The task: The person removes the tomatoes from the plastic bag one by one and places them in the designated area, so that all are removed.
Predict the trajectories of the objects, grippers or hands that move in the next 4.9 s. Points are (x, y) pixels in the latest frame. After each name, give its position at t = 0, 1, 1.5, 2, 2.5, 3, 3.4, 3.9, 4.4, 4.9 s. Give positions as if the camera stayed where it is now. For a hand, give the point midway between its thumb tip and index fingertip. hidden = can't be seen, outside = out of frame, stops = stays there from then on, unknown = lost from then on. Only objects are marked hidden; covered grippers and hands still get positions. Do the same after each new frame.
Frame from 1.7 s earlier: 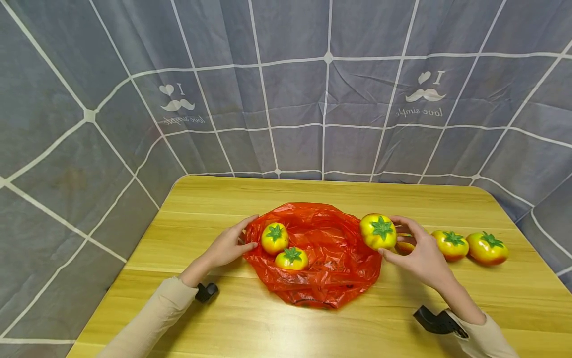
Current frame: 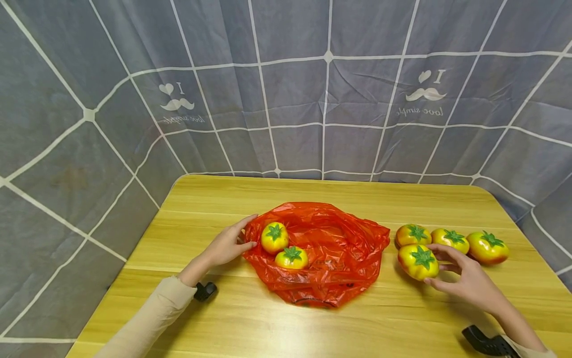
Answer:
right hand: (424, 263) (426, 271) (425, 269) (427, 268) (428, 262) (422, 252) (405, 244) (375, 238) (343, 239) (316, 244)

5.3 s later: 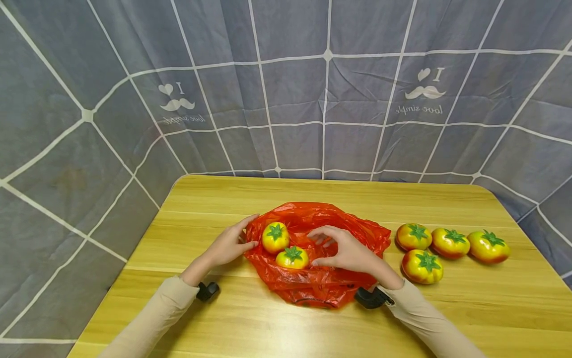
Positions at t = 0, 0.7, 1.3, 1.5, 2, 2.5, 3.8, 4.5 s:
yellow-red tomato: (292, 259) (292, 259) (292, 259) (292, 260) (292, 260) (294, 260) (316, 250) (344, 245)
right hand: (307, 251) (300, 256) (297, 260) (296, 261) (296, 261) (297, 260) (318, 251) (347, 247)

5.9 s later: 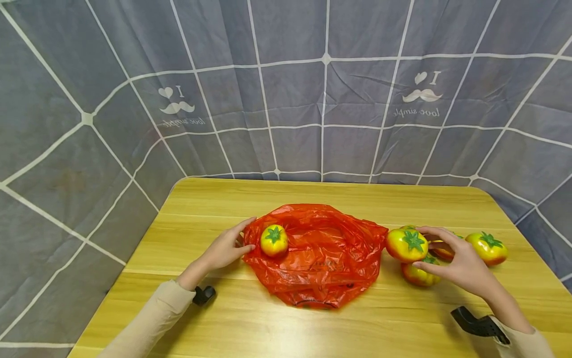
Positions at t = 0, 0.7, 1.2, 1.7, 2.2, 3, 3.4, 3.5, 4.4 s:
yellow-red tomato: (407, 244) (444, 249) (459, 256) (469, 268) (467, 274) (463, 275) stops
right hand: (413, 248) (453, 254) (468, 258) (476, 272) (474, 278) (469, 279) (469, 277) (469, 277) (475, 266)

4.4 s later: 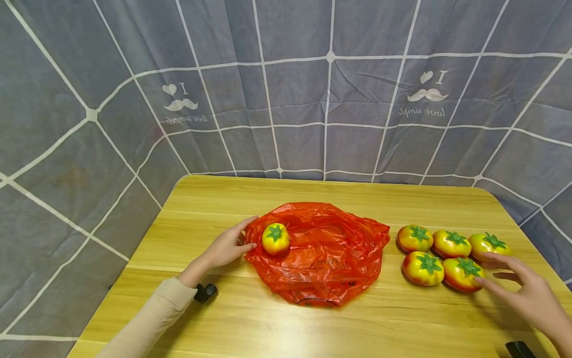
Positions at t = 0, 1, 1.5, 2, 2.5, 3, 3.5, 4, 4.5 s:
right hand: (478, 267) (445, 251) (419, 243) (390, 239) (373, 231) (351, 231) (333, 226) (313, 227) (297, 228)

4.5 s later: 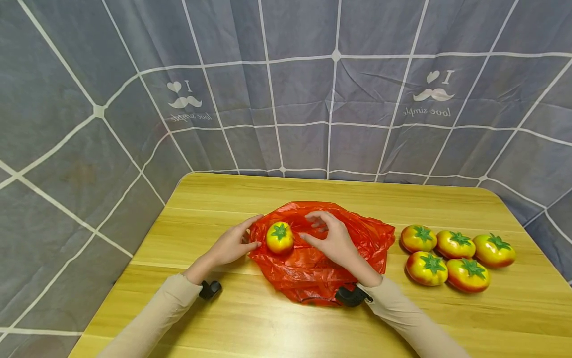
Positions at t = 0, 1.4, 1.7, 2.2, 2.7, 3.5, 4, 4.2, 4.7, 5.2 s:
yellow-red tomato: (280, 238) (279, 237) (278, 236) (279, 237) (279, 237) (282, 238) (287, 235) (291, 235) (303, 232) (320, 231)
right hand: (301, 227) (277, 236) (276, 236) (276, 238) (274, 237) (278, 241) (284, 239) (287, 238) (301, 235) (317, 235)

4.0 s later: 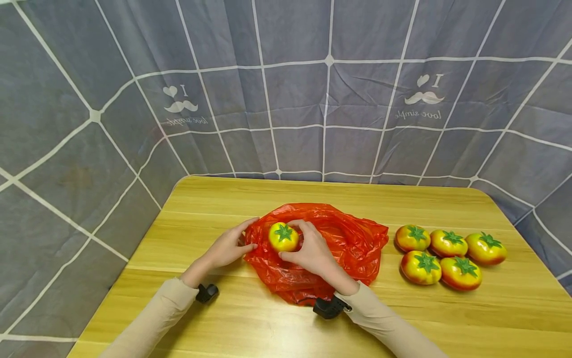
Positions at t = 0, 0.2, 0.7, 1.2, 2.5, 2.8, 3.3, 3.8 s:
yellow-red tomato: (283, 237) (287, 237) (299, 233) (315, 232) (377, 234) (387, 236) (412, 242) (441, 248)
right hand: (280, 240) (284, 239) (296, 236) (313, 236) (375, 237) (387, 239) (414, 245) (442, 250)

